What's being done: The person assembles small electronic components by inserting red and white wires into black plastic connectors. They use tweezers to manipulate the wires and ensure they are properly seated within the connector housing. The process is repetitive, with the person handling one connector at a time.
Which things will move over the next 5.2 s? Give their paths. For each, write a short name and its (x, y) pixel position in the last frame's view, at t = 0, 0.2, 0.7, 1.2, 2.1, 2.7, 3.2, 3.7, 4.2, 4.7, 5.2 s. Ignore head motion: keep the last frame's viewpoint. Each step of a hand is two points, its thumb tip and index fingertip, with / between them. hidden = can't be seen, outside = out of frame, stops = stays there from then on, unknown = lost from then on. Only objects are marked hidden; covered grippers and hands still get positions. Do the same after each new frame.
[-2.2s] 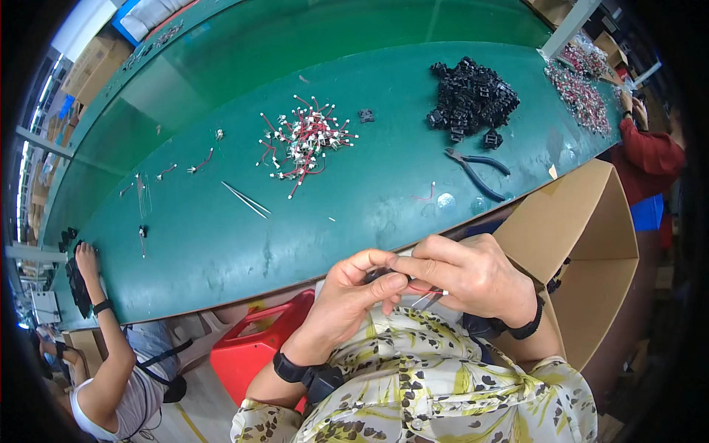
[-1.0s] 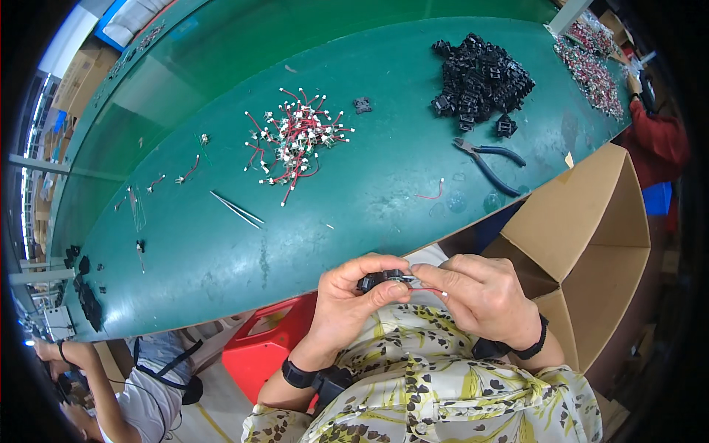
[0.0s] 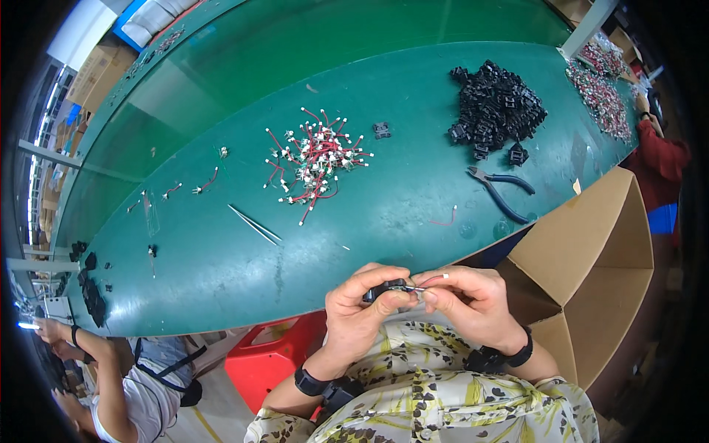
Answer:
metal tweezers: (420, 290) (435, 293) (419, 285) (444, 267) (409, 289) (431, 255) (422, 256) (397, 145) (378, 148) (382, 172) (397, 205)
black connector with red wire: (395, 286) (398, 290) (399, 287) (293, 251) (152, 255) stops
black plastic connector: hidden hidden hidden hidden (372, 285) (385, 280) (373, 271) (353, 259) (356, 257) (361, 253) (377, 261)
red wire with white ends: hidden hidden hidden hidden hidden hidden hidden hidden hidden (355, 178) (365, 213)
left hand: (400, 298)/(400, 270) (406, 304)/(398, 271) (412, 296)/(406, 275) (277, 267)/(266, 247) (352, 284)/(379, 232) (361, 272)/(390, 255) (377, 287)/(381, 253) (363, 272)/(354, 242) (366, 273)/(361, 242) (373, 267)/(366, 236) (388, 278)/(382, 246)
right hand: (425, 297)/(418, 279) (432, 298)/(424, 279) (430, 286)/(424, 279) (425, 279)/(426, 253) (385, 296)/(379, 267) (405, 272)/(400, 270) (391, 273)/(390, 266) (384, 158)/(387, 145) (357, 167)/(367, 159) (380, 186)/(382, 171) (378, 220)/(380, 217)

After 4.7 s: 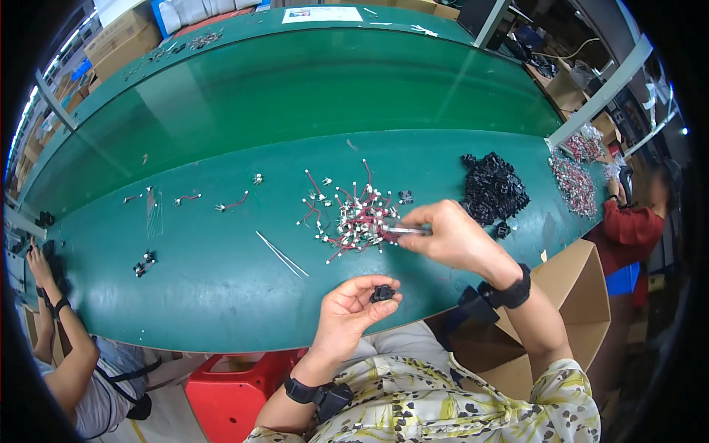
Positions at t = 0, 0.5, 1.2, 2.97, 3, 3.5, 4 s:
metal tweezers: (408, 230) (423, 258) (433, 258) (463, 350) (463, 350) (458, 345) (458, 346)
black plastic connector: (382, 293) (399, 300) (378, 287) (419, 330) (419, 330) (422, 329) (425, 330)
red wire with white ends: (384, 231) (397, 261) (407, 265) (438, 334) stops
left hand: (392, 306)/(389, 280) (406, 315)/(405, 289) (383, 294)/(380, 270) (424, 349)/(420, 314) (424, 349)/(419, 314) (425, 348)/(424, 316) (427, 344)/(432, 317)
right hand: (406, 241)/(405, 230) (408, 268)/(407, 266) (421, 266)/(416, 271) (444, 341)/(448, 332) (444, 340)/(446, 332) (442, 337)/(442, 329) (453, 338)/(450, 327)

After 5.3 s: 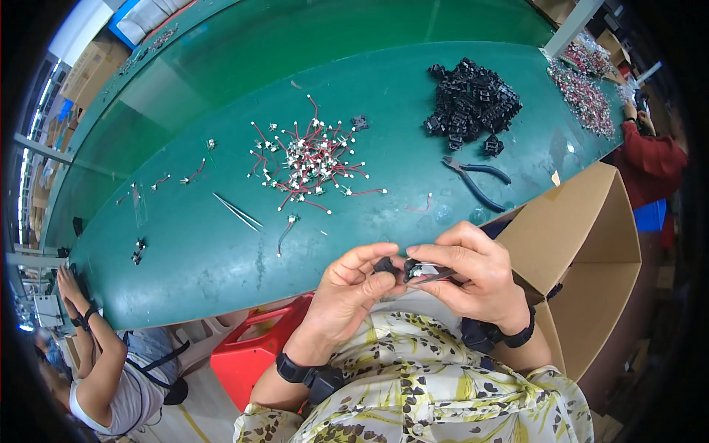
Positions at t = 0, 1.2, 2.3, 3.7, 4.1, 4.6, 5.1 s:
metal tweezers: (432, 275) (415, 282) (414, 269) (403, 268) (399, 265) (394, 267) (407, 265)
black plastic connector: (411, 270) (395, 276) (394, 264) (373, 270) (362, 272) (158, 238) (129, 231)
black plastic connector: (384, 267) (372, 283) (370, 273) (347, 282) (250, 281) (168, 273) (364, 255)
red wire with white ends: (419, 271) (396, 286) (404, 269) (367, 276) (358, 277) (150, 238) (127, 220)
left hand: (388, 278)/(392, 245) (395, 292)/(399, 265) (398, 279)/(398, 253) (380, 285)/(373, 253) (372, 281)/(369, 257) (186, 255)/(154, 239) (325, 243)/(364, 219)
right hand: (420, 282)/(413, 251) (422, 289)/(425, 275) (417, 278)/(416, 257) (393, 278)/(383, 270) (389, 276)/(380, 262) (380, 276)/(376, 258) (380, 274)/(377, 237)

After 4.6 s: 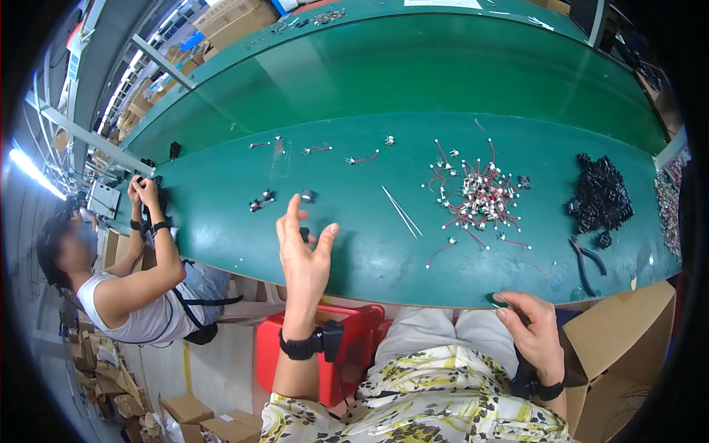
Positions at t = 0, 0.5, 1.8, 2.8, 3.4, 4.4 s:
metal tweezers: (512, 309) (527, 310) (523, 246) (546, 285) (522, 323) (529, 330)
black plastic connector: (308, 197) (279, 176) (279, 176) hidden hidden hidden
black plastic connector: (304, 234) (503, 290) (480, 274) (498, 281) (503, 288) (509, 307)
red wire with white ends: (301, 194) (283, 165) (283, 165) hidden hidden hidden
red wire with white ends: (514, 241) (514, 241) (511, 241) (520, 299) (516, 296) (526, 317)
left hand: (332, 226)/(304, 196) (487, 269)/(510, 262) (473, 283)/(483, 261) (500, 293)/(501, 266) (503, 302)/(505, 272) (504, 319)/(519, 294)
right hand: (499, 313)/(501, 297) (505, 311)/(516, 280) (515, 252)/(522, 242) (528, 298)/(523, 303) (517, 309)/(524, 293) (531, 323)/(530, 305)

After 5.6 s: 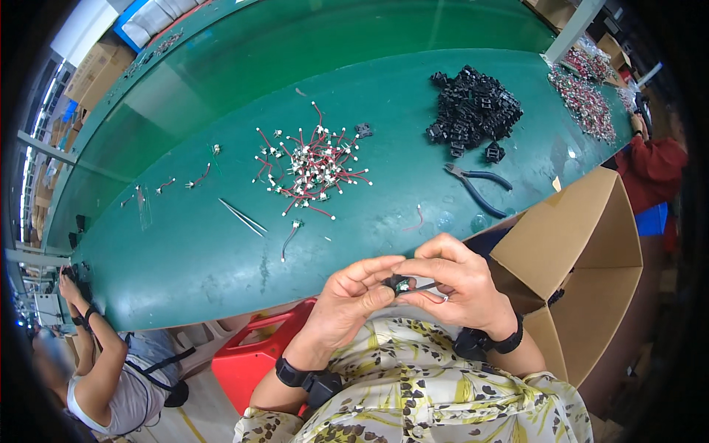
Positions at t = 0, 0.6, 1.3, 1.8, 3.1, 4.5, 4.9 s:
metal tweezers: (423, 287) (425, 295) (409, 287) (407, 281) (405, 268) (369, 176) (406, 184)
black plastic connector: (394, 284) (403, 285) (386, 286) (386, 284) (385, 264) (158, 252) (158, 252)
black plastic connector: hidden hidden hidden hidden (358, 273) hidden (370, 262)
red wire with white ends: (402, 289) (398, 305) (398, 307) (399, 295) (386, 267) (160, 268) (160, 268)
red wire with white ends: hidden hidden hidden hidden hidden (350, 177) (385, 196)
left hand: (389, 292)/(397, 256) (387, 285)/(403, 273) (390, 295)/(396, 270) (394, 289)/(397, 267) (381, 279)/(377, 250) (351, 268)/(351, 249) (371, 273)/(373, 245)
right hand: (407, 295)/(400, 262) (415, 298)/(402, 271) (425, 296)/(421, 283) (417, 289)/(414, 274) (399, 273)/(397, 261) (360, 185)/(367, 177) (388, 198)/(388, 200)

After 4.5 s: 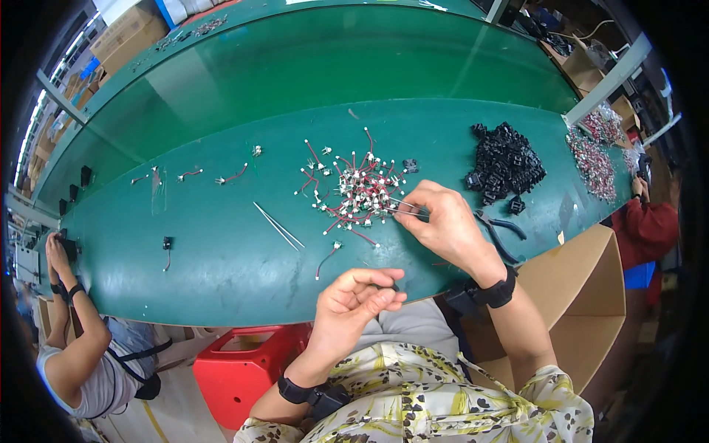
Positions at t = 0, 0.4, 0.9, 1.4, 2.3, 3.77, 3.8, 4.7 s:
metal tweezers: (411, 209) (451, 224) (455, 300) (448, 333) (460, 331) (443, 336) (443, 335) (459, 302)
black plastic connector: hidden (403, 289) (410, 296) (417, 312) (419, 312) (419, 317) (419, 315) (425, 303)
red wire with white ends: (392, 207) (431, 232) (427, 305) (442, 327) (445, 325) (430, 322) (430, 321) (440, 327)
left hand: (388, 293)/(390, 276) (403, 300)/(408, 275) (413, 314)/(411, 276) (413, 330)/(420, 297) (418, 332)/(421, 300) (417, 330)/(424, 303) (417, 330)/(425, 304) (417, 312)/(424, 290)
right hand: (402, 216)/(408, 210) (434, 235)/(431, 236) (433, 314)/(430, 302) (437, 329)/(435, 317) (437, 327)/(441, 316) (445, 327)/(438, 314) (445, 327)/(438, 314) (437, 314)/(441, 296)

